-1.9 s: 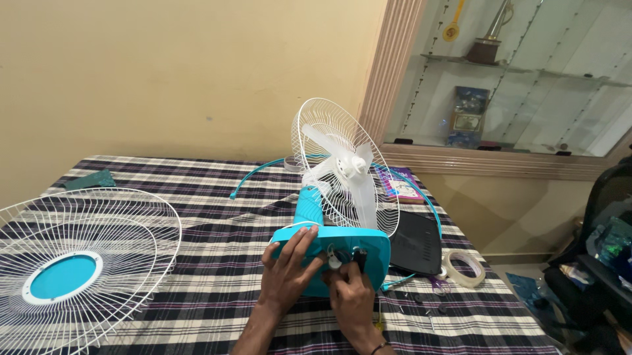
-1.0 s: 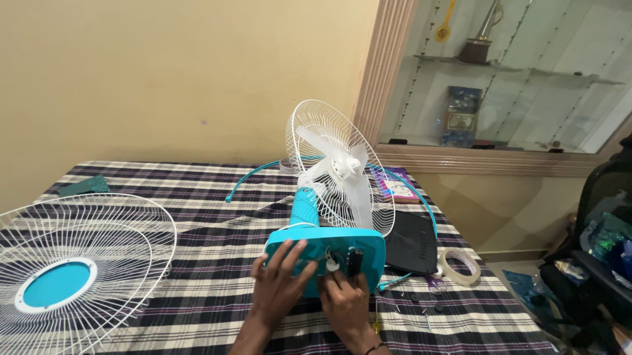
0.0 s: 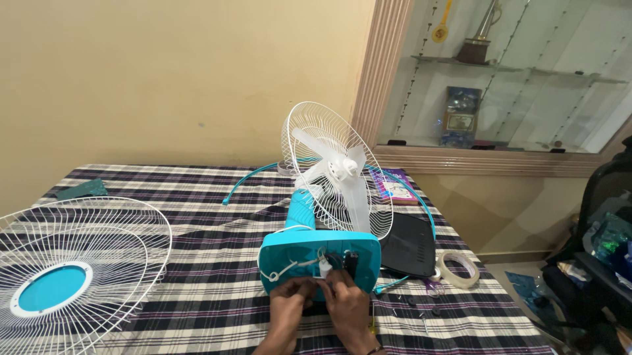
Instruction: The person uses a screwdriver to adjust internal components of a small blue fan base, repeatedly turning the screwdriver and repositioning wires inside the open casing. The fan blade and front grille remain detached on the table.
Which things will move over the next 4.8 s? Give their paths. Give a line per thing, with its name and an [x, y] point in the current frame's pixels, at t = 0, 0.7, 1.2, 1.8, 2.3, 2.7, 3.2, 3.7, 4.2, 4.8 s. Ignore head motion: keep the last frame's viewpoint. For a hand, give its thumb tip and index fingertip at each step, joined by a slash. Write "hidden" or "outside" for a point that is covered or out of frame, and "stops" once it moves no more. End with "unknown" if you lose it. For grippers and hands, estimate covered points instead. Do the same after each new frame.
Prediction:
left hand: [309, 284]/[314, 284] [312, 283]/[317, 282] [311, 279]/[316, 282] [316, 278]/[320, 283] [318, 278]/[306, 279] [316, 286]/[308, 280] [314, 279]/[324, 285] [314, 283]/[314, 287] [318, 287]/[312, 288] [332, 301]/[324, 295]
right hand: [320, 281]/[329, 282] [321, 283]/[332, 283] [322, 286]/[327, 282] [332, 287]/[333, 282] [332, 286]/[334, 280] [332, 286]/[333, 282] [332, 285]/[332, 281] [332, 286]/[332, 280] [332, 290]/[333, 281] [380, 283]/[378, 278]

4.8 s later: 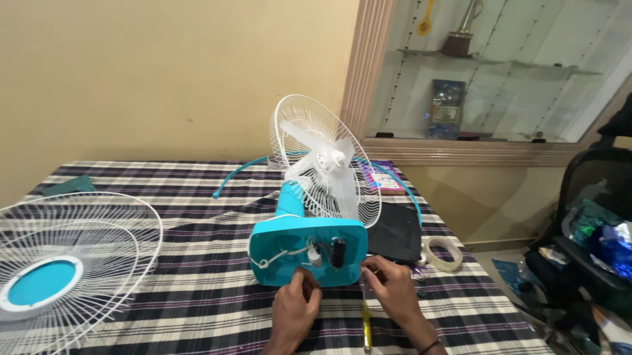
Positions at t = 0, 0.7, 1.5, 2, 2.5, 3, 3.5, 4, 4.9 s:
yellow-handled screwdriver: [366, 318] [371, 304] [377, 288] [363, 292] [367, 282] [367, 275] [351, 273] [351, 271] [351, 267]
left hand: [317, 288]/[310, 283] [375, 308]/[374, 287] [378, 287]/[376, 274] [358, 288]/[356, 285] [331, 262]/[329, 259] [329, 242]/[323, 214] [333, 251]/[329, 216] [334, 250]/[328, 214] [336, 247]/[327, 216]
right hand: [363, 270]/[362, 265] [389, 280]/[387, 279] [375, 287]/[378, 281] [357, 298]/[356, 276] [365, 290]/[366, 266] [364, 281]/[363, 257] [350, 281]/[348, 256] [350, 282]/[348, 255] [348, 279]/[348, 250]

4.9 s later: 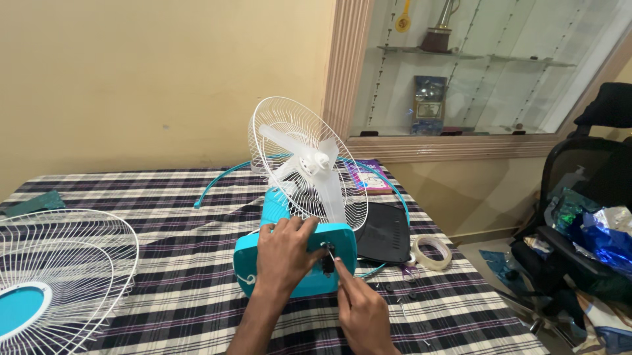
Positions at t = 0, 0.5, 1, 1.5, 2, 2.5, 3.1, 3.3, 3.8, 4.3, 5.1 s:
yellow-handled screwdriver: [342, 274] [340, 272] [342, 276] [355, 275] [350, 274] [350, 273] [347, 273] [346, 272] [370, 264] [352, 276] [345, 270]
left hand: [325, 254]/[315, 222] [327, 249]/[317, 222] [327, 252]/[316, 225] [327, 254]/[311, 231] stops
right hand: [340, 286]/[338, 256] [338, 284]/[337, 254] [351, 275]/[335, 263] [353, 279]/[355, 265] [348, 282]/[348, 262] [347, 280]/[347, 261] [343, 279]/[343, 259] [347, 269]/[339, 261] [370, 264]/[362, 257] [350, 286]/[348, 264] [344, 278]/[341, 259]

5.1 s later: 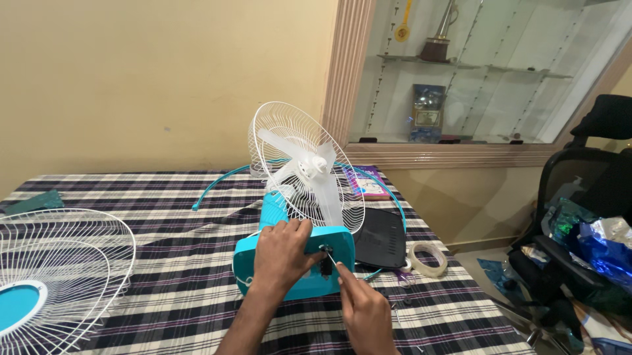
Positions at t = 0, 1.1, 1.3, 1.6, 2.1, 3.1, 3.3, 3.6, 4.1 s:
yellow-handled screwdriver: [343, 274] [344, 276] [344, 275] [344, 274] [345, 274] [363, 271] [350, 278] stops
right hand: [341, 283]/[339, 263] [346, 293]/[340, 262] [345, 292]/[341, 264] [344, 291]/[340, 263] [343, 283]/[339, 259] [361, 276]/[359, 266] [349, 288]/[349, 270] [346, 290]/[344, 267] [345, 289]/[344, 267]

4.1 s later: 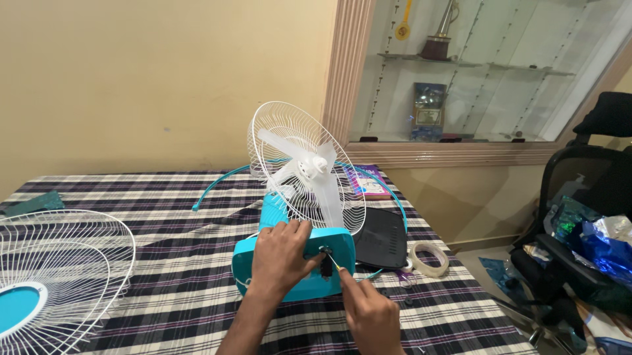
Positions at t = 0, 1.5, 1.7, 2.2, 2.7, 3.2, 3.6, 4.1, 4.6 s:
right hand: [344, 289]/[343, 266] [344, 289]/[341, 265] [344, 289]/[342, 266] [344, 289]/[340, 261] [345, 285]/[342, 265] [340, 281]/[338, 268] [351, 280]/[334, 276] [348, 281]/[348, 262] [345, 285]/[343, 266]

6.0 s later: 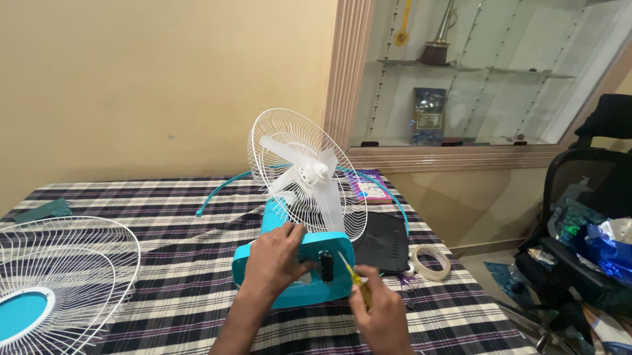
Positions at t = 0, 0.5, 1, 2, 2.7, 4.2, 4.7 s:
yellow-handled screwdriver: [357, 279] [344, 281] [343, 279] [342, 282] [349, 278] [342, 277] [336, 281]
left hand: [312, 268]/[301, 236] [296, 262]/[298, 236] [278, 254]/[289, 234] [292, 256]/[296, 235] [289, 259]/[288, 236] [294, 260]/[287, 239] [293, 260]/[285, 242]
right hand: [355, 290]/[359, 272] [345, 294]/[345, 273] [345, 291]/[345, 273] [343, 292]/[344, 274] [361, 277]/[340, 279] [345, 289]/[342, 268] [348, 287]/[336, 279]

